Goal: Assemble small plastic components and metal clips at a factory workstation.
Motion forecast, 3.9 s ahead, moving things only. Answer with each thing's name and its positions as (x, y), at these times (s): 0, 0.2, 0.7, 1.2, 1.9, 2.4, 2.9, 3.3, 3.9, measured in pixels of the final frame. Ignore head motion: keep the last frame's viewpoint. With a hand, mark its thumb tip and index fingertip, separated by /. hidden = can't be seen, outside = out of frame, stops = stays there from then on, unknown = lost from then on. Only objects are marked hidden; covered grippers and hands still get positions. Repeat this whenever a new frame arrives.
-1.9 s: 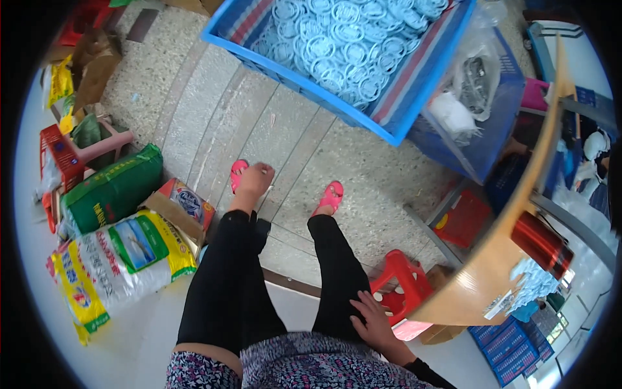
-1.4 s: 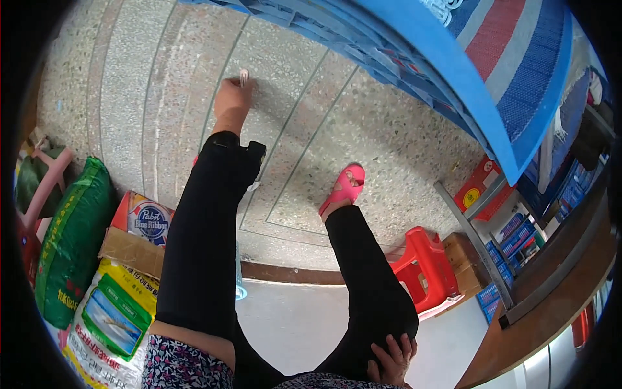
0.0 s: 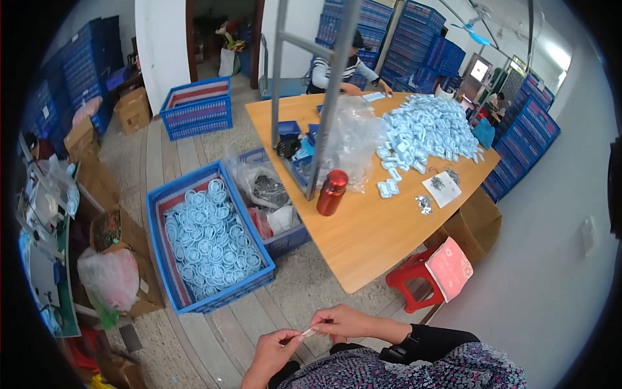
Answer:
white metal snap hair clip: (308, 333) (350, 315) (411, 277) (400, 291) (380, 305) stops
left hand: (304, 340)/(301, 337) (344, 321)/(340, 318) (402, 280)/(399, 276) (395, 292)/(391, 288) (374, 307)/(366, 306) (371, 306)/(366, 305) (374, 303)/(369, 301) stops
right hand: (316, 331)/(314, 330) (359, 313)/(357, 312) (419, 273)/(416, 275) (407, 288)/(406, 289) (380, 302)/(385, 303) stops

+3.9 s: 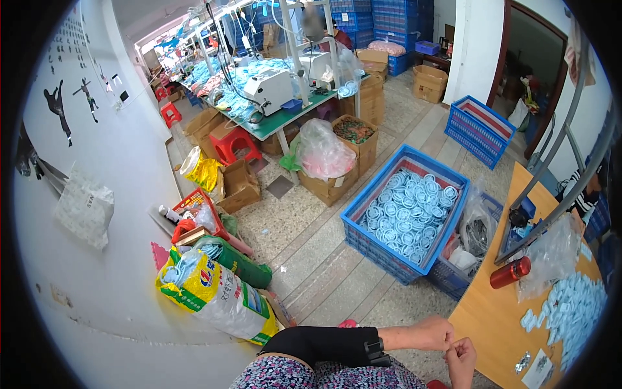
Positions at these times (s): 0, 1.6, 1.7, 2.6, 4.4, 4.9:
white metal snap hair clip: (449, 347) (448, 340) (445, 339) (341, 230) (375, 128) (395, 137)
left hand: (446, 346)/(444, 342) (438, 332)/(441, 337) (436, 330)/(439, 336) (329, 225)/(338, 232) (373, 122)/(373, 127) (395, 132)/(393, 139)
right hand: (451, 346)/(452, 351) (459, 343)/(452, 346) (457, 341)/(450, 345) (350, 228)/(345, 232) (379, 132)/(376, 133) (400, 139)/(396, 140)

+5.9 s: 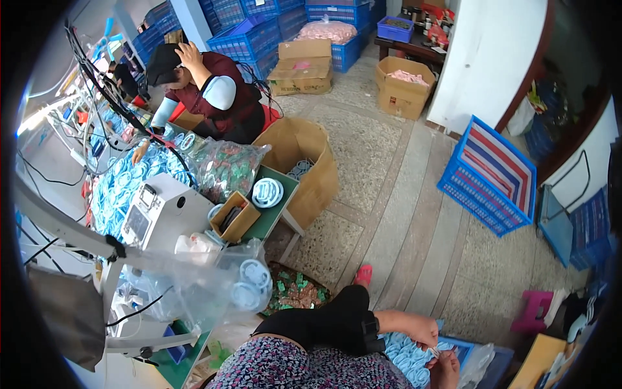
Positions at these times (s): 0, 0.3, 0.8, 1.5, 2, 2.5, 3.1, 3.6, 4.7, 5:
white metal snap hair clip: (434, 352) (445, 265) (436, 170) (417, 101) (384, 62) (343, 42) (316, 48) (267, 41) (209, 56) (200, 59)
left hand: (432, 348)/(426, 351) (441, 264)/(436, 270) (400, 134)/(396, 131) (404, 90)/(406, 99) (377, 60)/(381, 64) (337, 40)/(342, 45) (302, 54)/(304, 58) (261, 40)/(264, 43) (163, 57)/(160, 61) (180, 64)/(181, 66)
right hand: (446, 352)/(440, 358) (455, 257)/(452, 264) (439, 163)/(437, 171) (421, 96)/(421, 99) (387, 61)/(387, 63) (346, 41)/(346, 43) (317, 46)/(318, 47) (268, 41)/(269, 42) (207, 55)/(209, 55) (199, 58)/(200, 58)

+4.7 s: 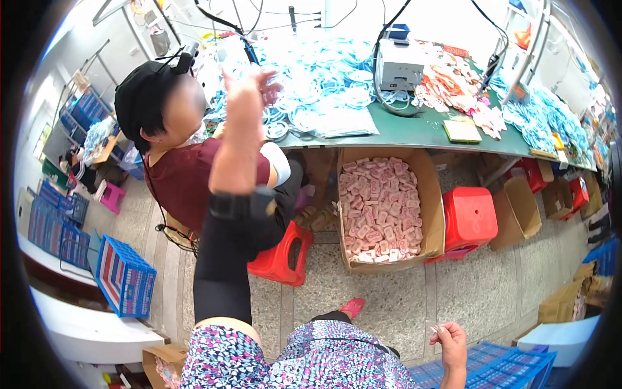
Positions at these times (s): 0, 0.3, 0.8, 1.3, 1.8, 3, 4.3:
white metal snap hair clip: (432, 328) (459, 305) (512, 307) (536, 304) (569, 278) (595, 240) (603, 219)
left hand: (257, 79)/(266, 74) (394, 194)/(391, 200) (516, 304)/(509, 307) (538, 294)/(532, 303) (570, 266)/(568, 277) (594, 233)/(594, 239) (602, 217)/(601, 219)
right hand: (441, 328)/(438, 331) (468, 305)/(467, 308) (513, 308)/(511, 310) (540, 306)/(536, 309) (572, 283)/(568, 284) (597, 244)/(595, 243) (605, 221)/(606, 220)

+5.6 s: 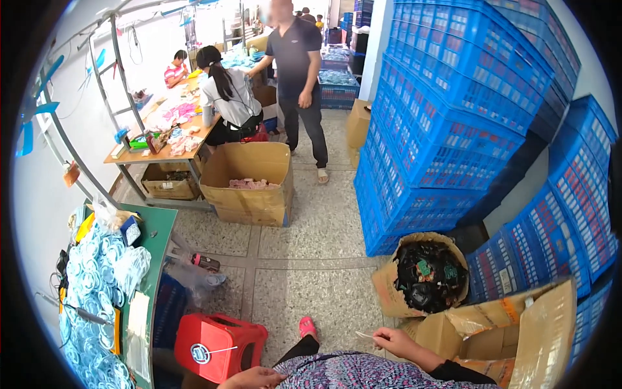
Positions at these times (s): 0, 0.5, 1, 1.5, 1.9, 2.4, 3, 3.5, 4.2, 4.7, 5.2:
white metal snap hair clip: (366, 336) (388, 306) (405, 277) (418, 252) (400, 239) (380, 219) (361, 203) (339, 168) (329, 123) (315, 108) (311, 100)
right hand: (375, 341)/(374, 341) (396, 311)/(395, 309) (415, 269)/(414, 273) (424, 253)/(424, 258) (405, 239)/(405, 245) (385, 217)/(386, 223) (367, 200)/(368, 207) (343, 166)/(343, 171) (335, 122)/(333, 124) (321, 106)/(319, 109) (317, 97)/(315, 101)

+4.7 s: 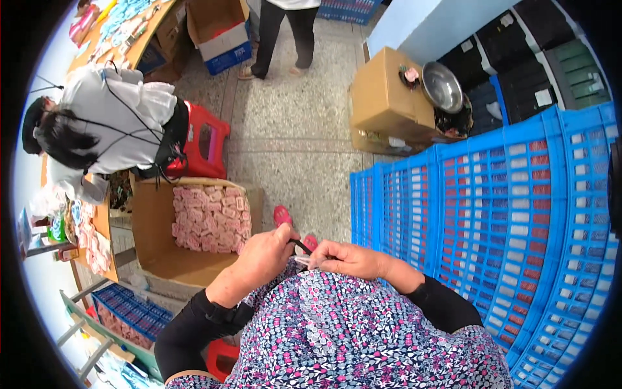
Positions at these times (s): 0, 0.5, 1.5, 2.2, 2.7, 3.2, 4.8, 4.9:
white metal snap hair clip: (302, 260) (289, 204) (310, 31) outside outside outside outside outside
left hand: (291, 246)/(291, 237) (275, 196)/(275, 190) (295, 37)/(297, 37) outside outside outside outside outside
right hand: (322, 268)/(314, 266) (309, 208)/(304, 211) (322, 31)/(315, 38) outside outside outside outside outside

